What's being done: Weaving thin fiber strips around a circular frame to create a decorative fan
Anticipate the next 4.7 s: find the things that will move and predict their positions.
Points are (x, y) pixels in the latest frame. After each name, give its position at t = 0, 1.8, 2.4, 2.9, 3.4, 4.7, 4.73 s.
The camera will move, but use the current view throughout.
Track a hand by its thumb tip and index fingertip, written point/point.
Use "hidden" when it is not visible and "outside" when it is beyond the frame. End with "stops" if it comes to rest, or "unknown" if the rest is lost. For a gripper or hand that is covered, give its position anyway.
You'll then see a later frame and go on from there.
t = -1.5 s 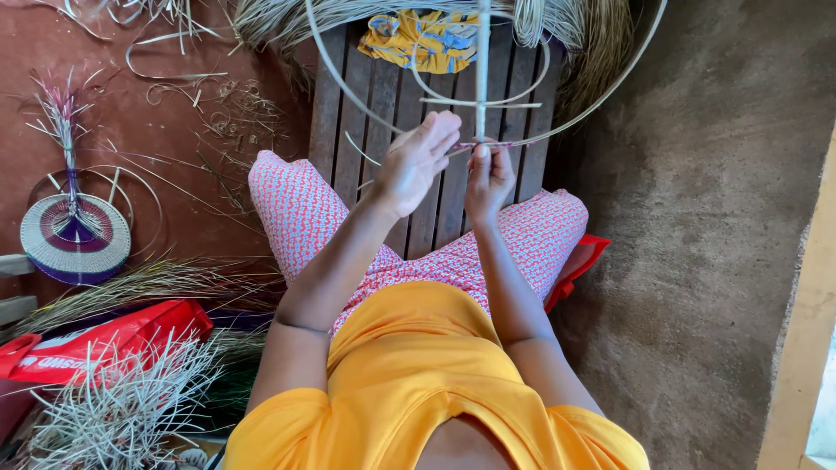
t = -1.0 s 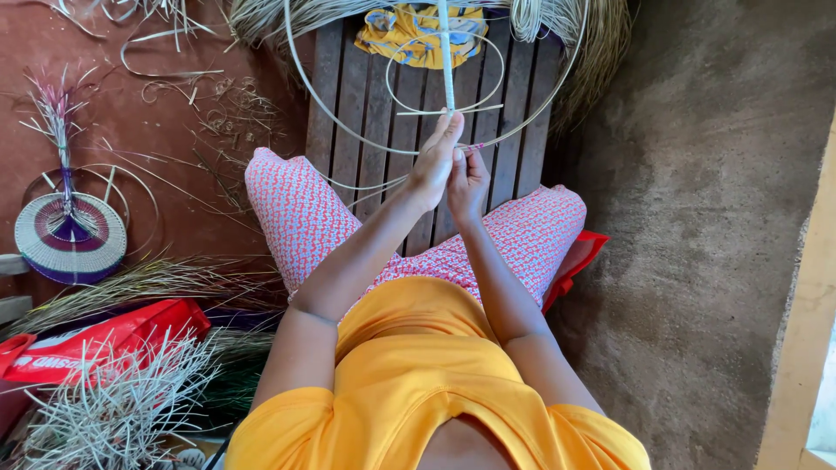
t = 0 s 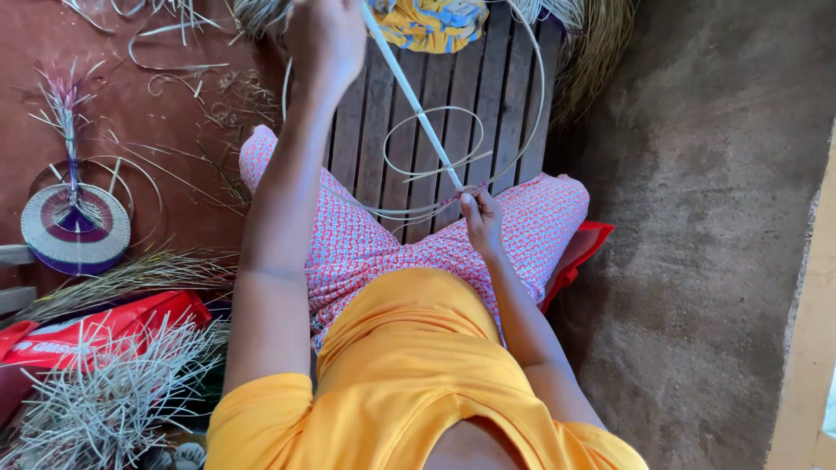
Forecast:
circular fan frame with wrapped central stick: (413, 99) (365, 121) (511, 84) (492, 74) (472, 59) (454, 66) (453, 66)
thin pale fiber strip: hidden (337, 211) (411, 189) (403, 186) (371, 164) (438, 121) (438, 121)
right hand: (464, 192)/(457, 194) (438, 211)/(433, 209) (497, 157)/(488, 160) (484, 150)/(475, 151) (472, 146)/(463, 144) stops

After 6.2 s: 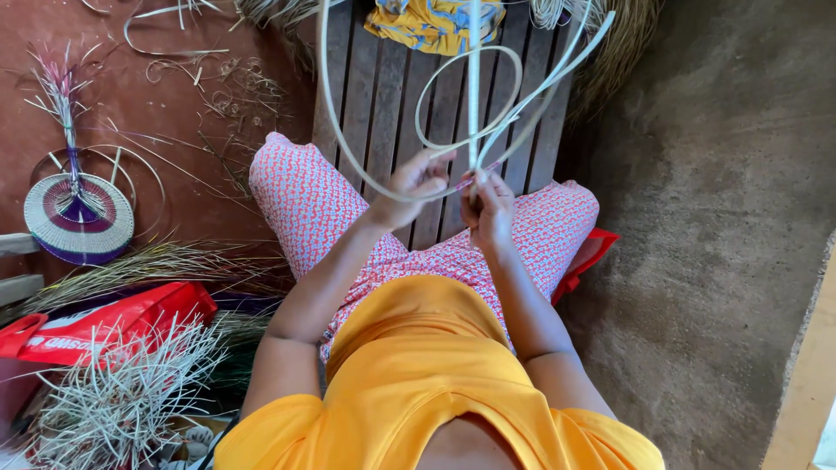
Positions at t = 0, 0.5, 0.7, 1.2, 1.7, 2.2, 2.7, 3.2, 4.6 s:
circular fan frame with wrapped central stick: (474, 81) (464, 81) (465, 83) (542, 73) (486, 68) (438, 70) (454, 68) (471, 66) (348, 75)
thin pale fiber strip: (542, 89) (457, 114) (454, 106) (464, 165) (418, 115) (360, 145) (395, 127) (502, 91) (427, 221)
left hand: (446, 189)/(457, 164) (476, 189)/(463, 178) (482, 190)/(472, 184) (430, 163)/(424, 166) (433, 157)/(438, 142) (476, 171)/(473, 174) (476, 168)/(477, 168) (477, 167)/(481, 163) (446, 152)/(449, 156)
right hand: (480, 173)/(469, 180) (484, 189)/(477, 191) (486, 190)/(487, 187) (526, 172)/(525, 167) (497, 158)/(501, 155) (475, 174)/(479, 164) (482, 171)/(486, 159) (486, 172)/(489, 163) (445, 159)/(452, 163)

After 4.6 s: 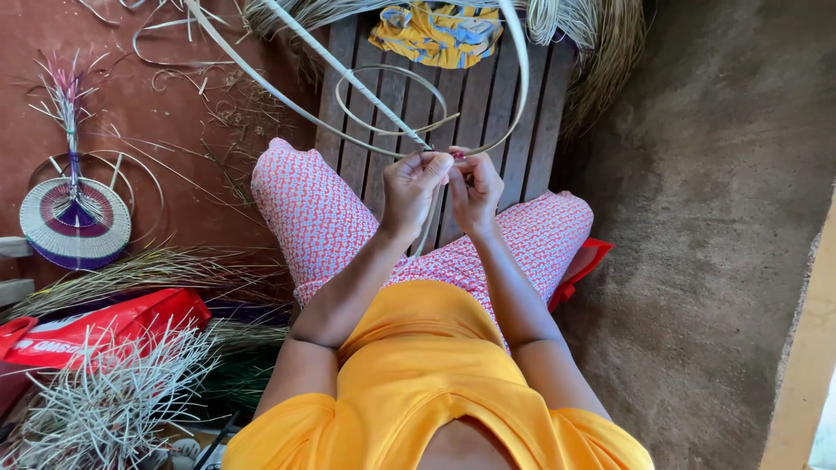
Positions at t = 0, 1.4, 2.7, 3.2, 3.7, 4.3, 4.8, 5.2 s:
circular fan frame with wrapped central stick: (355, 81) (425, 83) (519, 74) (518, 78) (526, 73) (545, 72) (569, 89) (506, 89)
thin pale fiber strip: (428, 222) (400, 104) (523, 96) (532, 101) (545, 97) (555, 94) (514, 105) (409, 108)
left hand: (448, 156)/(450, 160) (459, 164)/(462, 142) outside unknown
right hand: (446, 164)/(453, 167) (481, 183)/(489, 165) (511, 146)/(525, 144) (511, 150)/(525, 149) (514, 148)/(531, 148) (526, 149)/(543, 150) (528, 183)/(539, 174) (495, 202)/(501, 188)

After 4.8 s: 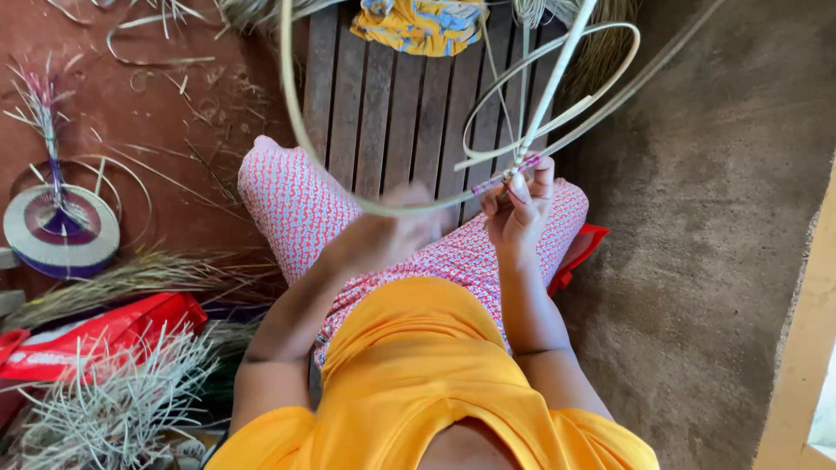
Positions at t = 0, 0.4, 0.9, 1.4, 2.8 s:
circular fan frame with wrapped central stick: (556, 73) (492, 75) (446, 79) (447, 65) (432, 62)
thin pale fiber strip: (500, 91) (392, 98) (422, 179) (440, 156) (427, 130)
left hand: (434, 233)/(455, 230) (463, 178)/(461, 172) (442, 182)/(444, 180) (455, 160)/(455, 159) (443, 149)/(438, 151)
right hand: (517, 171)/(529, 162) (485, 192)/(491, 177) (466, 184)/(469, 169) (464, 167)/(486, 141) (442, 170)/(447, 169)

